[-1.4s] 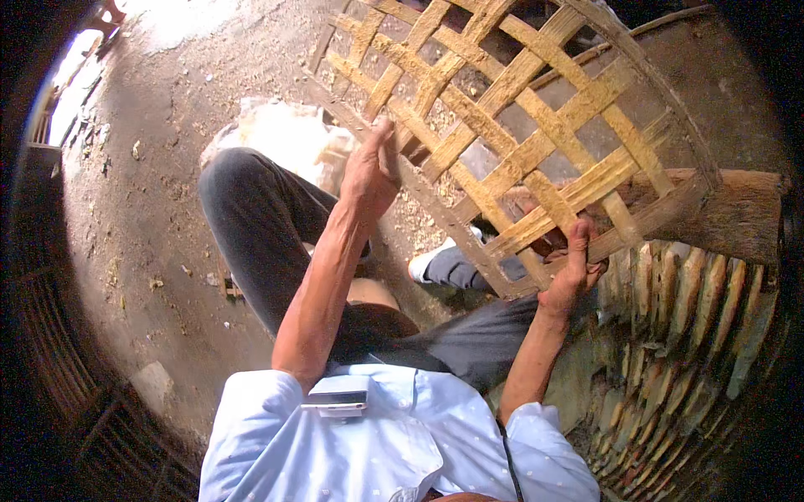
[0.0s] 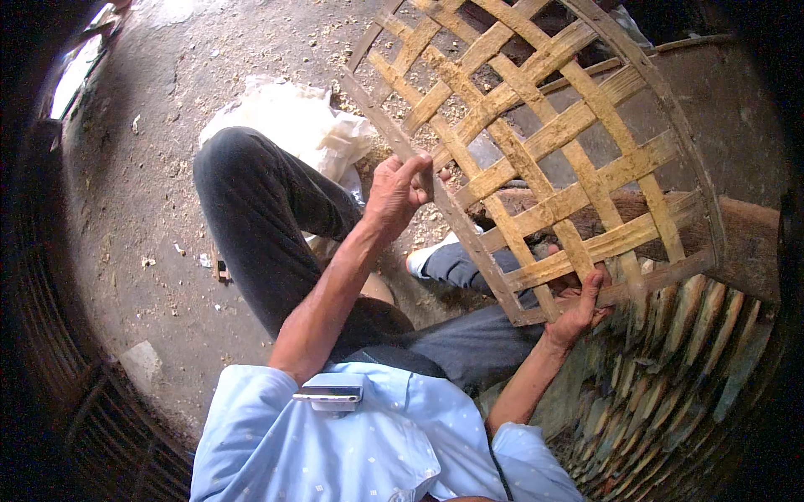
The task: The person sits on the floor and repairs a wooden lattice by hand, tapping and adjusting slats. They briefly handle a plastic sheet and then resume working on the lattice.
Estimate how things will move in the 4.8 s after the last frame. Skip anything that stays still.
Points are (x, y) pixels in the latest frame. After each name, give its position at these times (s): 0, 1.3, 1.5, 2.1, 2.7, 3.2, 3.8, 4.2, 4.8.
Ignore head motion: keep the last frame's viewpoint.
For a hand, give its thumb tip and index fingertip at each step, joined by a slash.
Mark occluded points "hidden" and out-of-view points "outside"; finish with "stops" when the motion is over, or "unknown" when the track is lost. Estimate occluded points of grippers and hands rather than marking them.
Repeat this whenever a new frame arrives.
woven bamboo lattice tray: (534, 144) (523, 135) (521, 135) (530, 135) (526, 137) (531, 138) (535, 139) (525, 138) (537, 139)
left hand: (421, 153)/(428, 156) (414, 146)/(413, 150) (419, 147)/(411, 149) (420, 150)/(427, 156) (409, 141)/(417, 155) (426, 156)/(435, 160) (450, 174)/(454, 175) (423, 159)/(426, 148) (454, 177)/(460, 182)

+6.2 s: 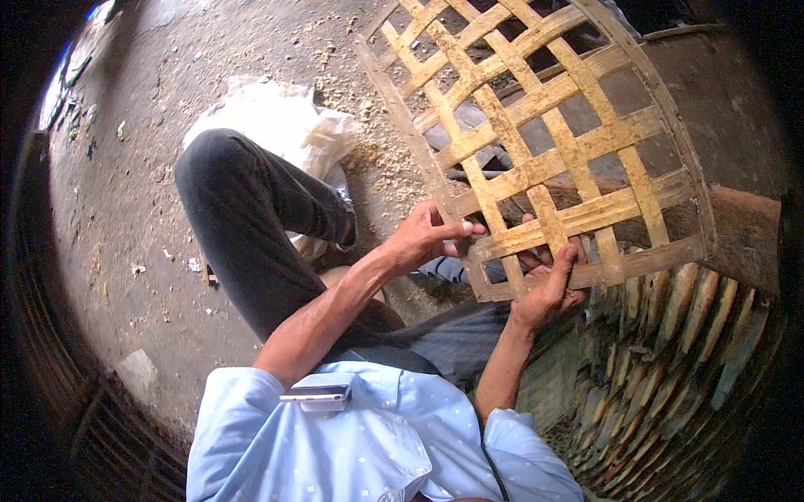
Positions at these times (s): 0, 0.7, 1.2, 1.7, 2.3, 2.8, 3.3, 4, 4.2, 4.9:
woven bamboo lattice tray: (530, 128) (520, 127) (499, 125) (493, 123) (499, 132) (505, 119) (505, 114) (514, 111) (512, 101) (478, 155)
left hand: (471, 226)/(474, 222) (469, 220)/(472, 216) (381, 135)/(397, 140) (356, 126)/(363, 128) (326, 124)/(355, 128) (345, 134)/(363, 130) (442, 197)/(438, 182) (455, 215)/(461, 210) (464, 256)/(466, 238) (413, 132)/(384, 83)
right hand: (573, 245)/(564, 221) (565, 239)/(552, 216) (565, 240)/(558, 224) (591, 261)/(584, 244) (591, 272)/(590, 256) (576, 251)/(570, 239) (567, 229)/(560, 211) (549, 221)/(535, 207) (554, 219)/(548, 203) (545, 233)/(548, 220)

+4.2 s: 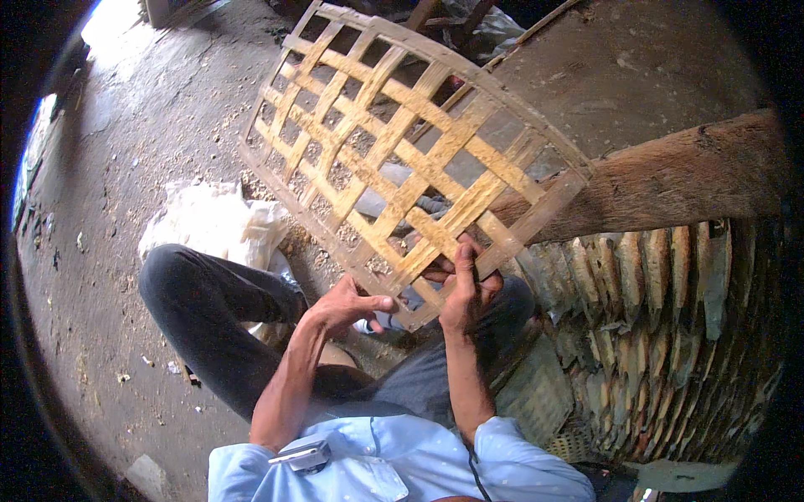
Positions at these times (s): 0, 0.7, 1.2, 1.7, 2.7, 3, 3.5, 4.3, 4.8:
woven bamboo lattice tray: (402, 153) (380, 215) (322, 184) (301, 169) (437, 185) (431, 184) (437, 183) (433, 190) (427, 188)
left hand: (398, 305)/(398, 288) (320, 211)/(285, 174) (215, 199)/(234, 206) (198, 211)/(204, 221) (277, 207)/(283, 207) (268, 211)/(279, 213) (277, 213)/(290, 203) (268, 211)/(279, 206) (264, 211)/(278, 204)
right hand: (467, 247)/(461, 233) (458, 263)/(460, 250) (513, 242)/(555, 200) (448, 255)/(463, 235) (577, 287)/(568, 274) (575, 294)/(569, 282) (582, 286)/(576, 272) (570, 291)/(564, 281) (569, 290)/(563, 279)

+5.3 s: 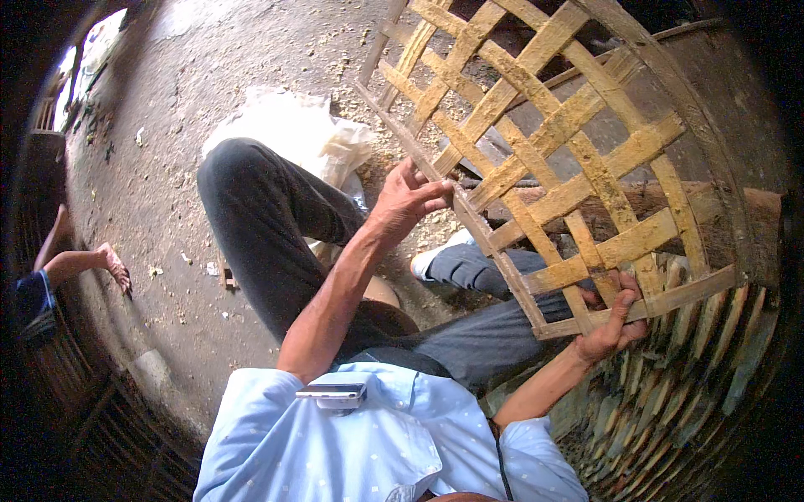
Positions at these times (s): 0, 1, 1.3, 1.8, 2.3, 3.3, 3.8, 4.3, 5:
woven bamboo lattice tray: (559, 148) (536, 138) (542, 137) (544, 129) (499, 146) (457, 183) (422, 72) (708, 385) (560, 390)
left hand: (447, 181)/(441, 162) (442, 175)/(442, 164) (448, 202)/(443, 177) (410, 159)/(408, 152) (400, 126)/(383, 118) (331, 95)/(388, 102) (282, 109)/(286, 111) (306, 95)/(290, 66) (537, 394)/(559, 376)
right hand: (629, 292)/(621, 277) (603, 284)/(598, 267) (615, 276)/(613, 256) (600, 234)/(592, 220) (543, 245)/(545, 226) (493, 275)/(481, 242) (542, 219)/(568, 193) (636, 369)/(637, 336) (579, 466)/(568, 466)

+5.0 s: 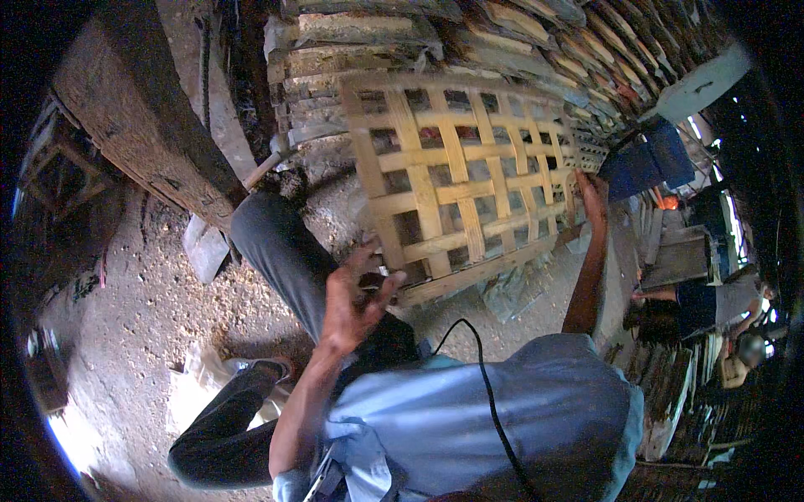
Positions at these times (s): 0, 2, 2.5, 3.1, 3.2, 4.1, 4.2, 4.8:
woven bamboo lattice tray: (471, 182) (406, 243) stops
translucent plastic sheet: (207, 383) (207, 383) (207, 383) (226, 409) (222, 411) (151, 345) (152, 343) (164, 338)
left hand: (396, 276)/(384, 241) (146, 378)/(134, 362) (164, 360)/(136, 341) (278, 444)/(271, 452) (270, 451)/(268, 456) (105, 360)/(92, 348) (99, 383)/(86, 374) (95, 359)/(96, 355)
right hand: (579, 167)/(576, 179) (400, 187)/(403, 170) (152, 228)/(149, 261) (198, 277)/(201, 271) (199, 281)/(200, 274) (111, 346)/(108, 329) (108, 331)/(109, 323) (124, 317)/(130, 304)

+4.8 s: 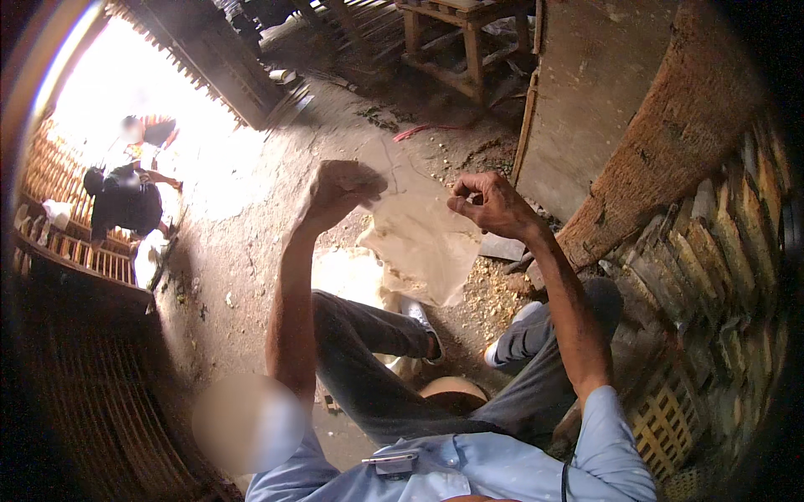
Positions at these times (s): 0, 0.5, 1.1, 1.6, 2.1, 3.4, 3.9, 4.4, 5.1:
translucent plastic sheet: (421, 238) (404, 212) (360, 219) (352, 210) (347, 195) (412, 213) (450, 220) (395, 201) (370, 196)
left hand: (384, 183)/(383, 181) (382, 171)/(386, 166) (344, 151)/(347, 150) (309, 126)/(317, 119) (235, 107)/(248, 94) (402, 178)/(376, 106) (406, 148)/(411, 152) (363, 144)/(371, 139) (279, 146)/(294, 136)
right hand: (447, 205)/(456, 202) (429, 195)/(436, 175) (385, 206)/(389, 157) (402, 212)/(414, 181) (500, 250)/(510, 235) (450, 160)/(462, 152) (423, 180)/(433, 170) (387, 160)/(402, 158) (445, 168)/(447, 159)

